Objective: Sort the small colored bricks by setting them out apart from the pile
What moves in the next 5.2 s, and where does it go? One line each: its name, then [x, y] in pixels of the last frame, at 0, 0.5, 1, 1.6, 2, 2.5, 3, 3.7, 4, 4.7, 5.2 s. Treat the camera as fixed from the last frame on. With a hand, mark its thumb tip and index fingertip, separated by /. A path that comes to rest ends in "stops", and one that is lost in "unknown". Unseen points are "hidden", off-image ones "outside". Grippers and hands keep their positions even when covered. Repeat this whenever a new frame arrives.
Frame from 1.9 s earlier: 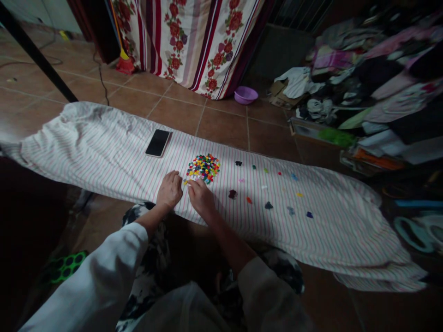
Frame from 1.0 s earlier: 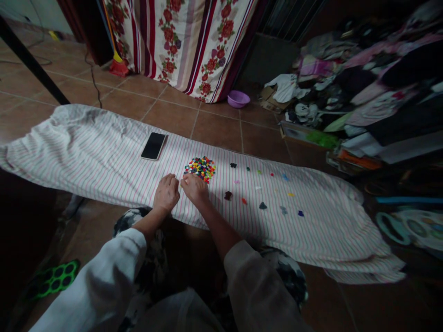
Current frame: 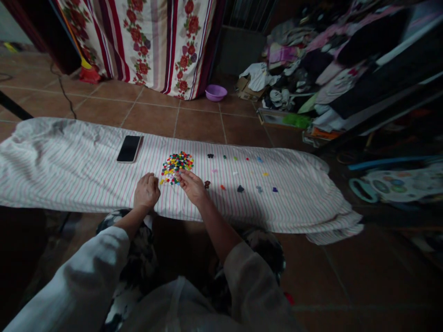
light gray small brick: [177, 173] [219, 179] [267, 191] [262, 189] [261, 188] [258, 189] [256, 187] hidden hidden [258, 189] [258, 189]
right hand: [180, 174]/[182, 172] [218, 180]/[219, 177] [266, 194]/[265, 189] [265, 194]/[260, 187] [263, 194]/[258, 186] [258, 192]/[253, 185] [255, 190]/[253, 184] [255, 188]/[255, 184] [254, 181]/[251, 178] [181, 186]/[177, 185] [182, 183]/[177, 179]

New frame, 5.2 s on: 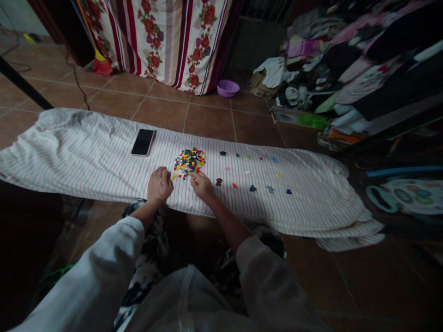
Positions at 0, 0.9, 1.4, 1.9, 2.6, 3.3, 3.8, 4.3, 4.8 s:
dark gray small brick: hidden hidden hidden hidden [204, 172] [214, 170] [243, 174] [263, 189] [258, 192]
right hand: [193, 179]/[188, 174] [191, 172]/[190, 171] [191, 170]/[190, 170] unknown

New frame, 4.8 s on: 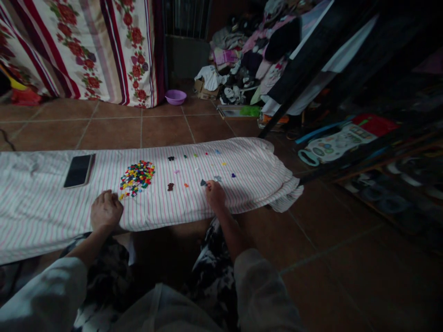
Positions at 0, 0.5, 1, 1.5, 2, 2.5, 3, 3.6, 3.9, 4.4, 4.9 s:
right hand: [209, 187]/[206, 184] [207, 188]/[205, 180] [202, 186]/[201, 179] [195, 181]/[194, 176] [145, 190]/[140, 188] [137, 185]/[135, 185] [135, 183]/[135, 186] [134, 184]/[136, 185] [132, 184]/[135, 184] [131, 176]/[134, 177] [138, 178]/[143, 176]

